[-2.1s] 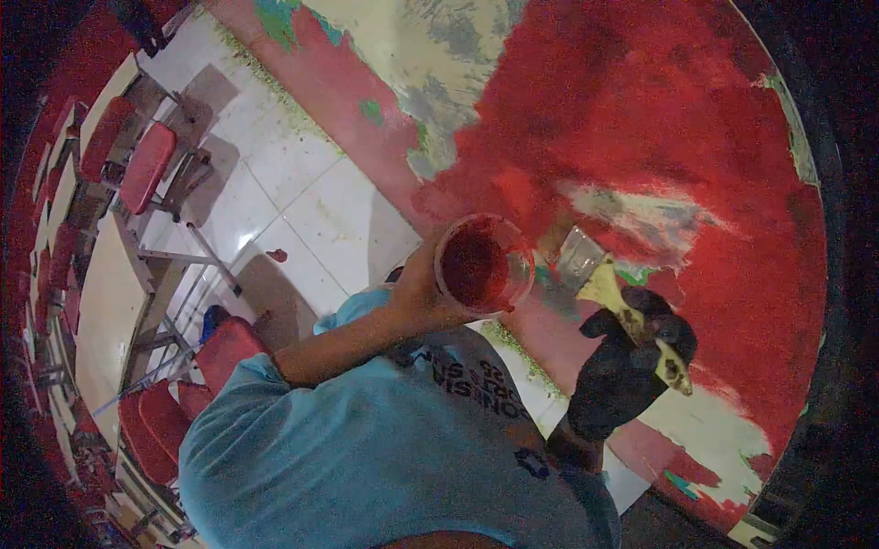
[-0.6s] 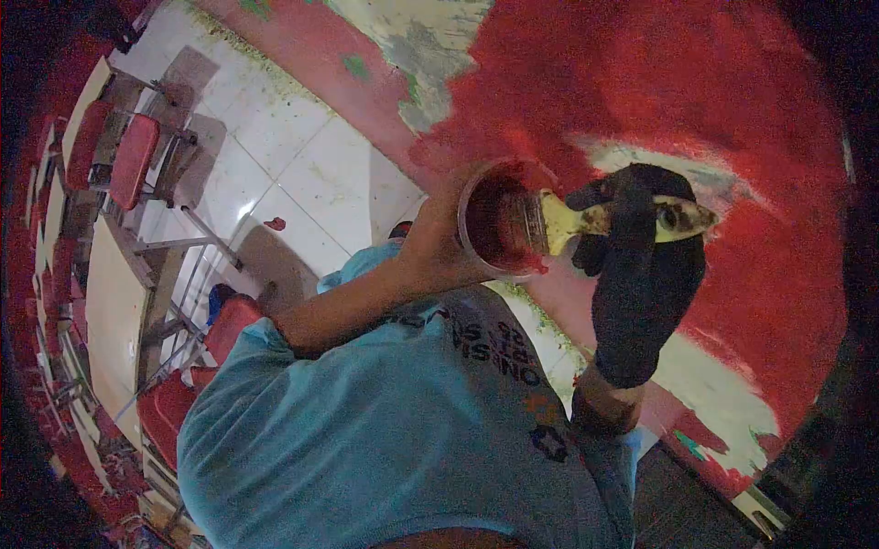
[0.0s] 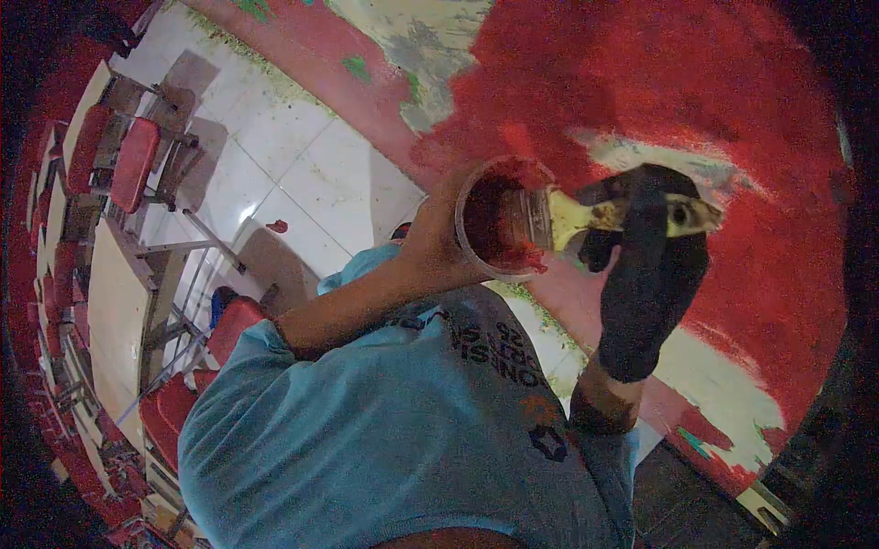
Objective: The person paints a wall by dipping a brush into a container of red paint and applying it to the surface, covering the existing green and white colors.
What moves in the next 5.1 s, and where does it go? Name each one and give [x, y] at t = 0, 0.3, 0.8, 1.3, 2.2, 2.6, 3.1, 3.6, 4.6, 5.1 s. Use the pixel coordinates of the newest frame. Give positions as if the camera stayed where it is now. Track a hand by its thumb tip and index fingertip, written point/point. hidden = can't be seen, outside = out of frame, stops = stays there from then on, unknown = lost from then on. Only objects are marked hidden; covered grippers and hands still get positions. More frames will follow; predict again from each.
clear plastic cup of red paint: [511, 218] [502, 209] [521, 202] [538, 202] [473, 162] [471, 165] [465, 170] [460, 169] [521, 218] [528, 224]
yellow-handled paintbrush: [584, 218] [617, 226] [619, 236] [701, 295] [663, 246] [688, 263] [688, 255] [656, 277] [643, 299] [596, 228]
left hand: [527, 279]/[503, 164] [528, 267]/[493, 150] [531, 257]/[510, 144] [549, 266]/[535, 149] [514, 225]/[459, 113] [513, 229]/[461, 121] [504, 231]/[455, 124] [498, 229]/[450, 124] [538, 268]/[514, 166] [540, 277]/[541, 177]
right hand: [627, 182]/[621, 193] [674, 228]/[674, 209] [637, 262]/[660, 234] [688, 329]/[720, 325] [607, 261]/[644, 232] [617, 273]/[673, 250] [634, 266]/[691, 268] [605, 292]/[647, 273] [657, 307]/[671, 295] [618, 220]/[630, 203]

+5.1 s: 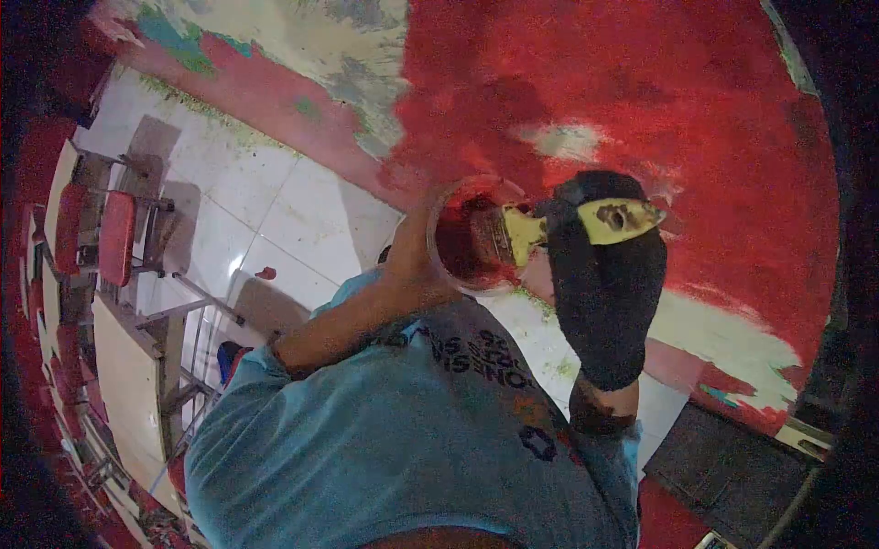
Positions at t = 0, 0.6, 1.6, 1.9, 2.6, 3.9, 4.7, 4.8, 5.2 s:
clear plastic cup of red paint: [482, 235] [479, 228] [503, 220] [499, 221] [467, 210] [445, 209] stops
yellow-handled paintbrush: [538, 229] [582, 225] [646, 267] [662, 296] [681, 305] [626, 273] [584, 241] [653, 270] [568, 237]
left hand: [506, 282]/[485, 187] [499, 262]/[465, 179] [522, 274]/[489, 168] [525, 277]/[490, 173] [505, 267]/[456, 167] [480, 262]/[433, 169] [486, 265]/[432, 165] [490, 266]/[435, 164] [481, 266]/[432, 171]
right hand: [558, 216]/[567, 196] [624, 213]/[630, 202] [646, 295]/[675, 290] [632, 303]/[662, 296] [594, 297]/[628, 279] [565, 296]/[587, 265] [558, 290]/[596, 250] [567, 288]/[597, 247] [538, 290]/[572, 248]

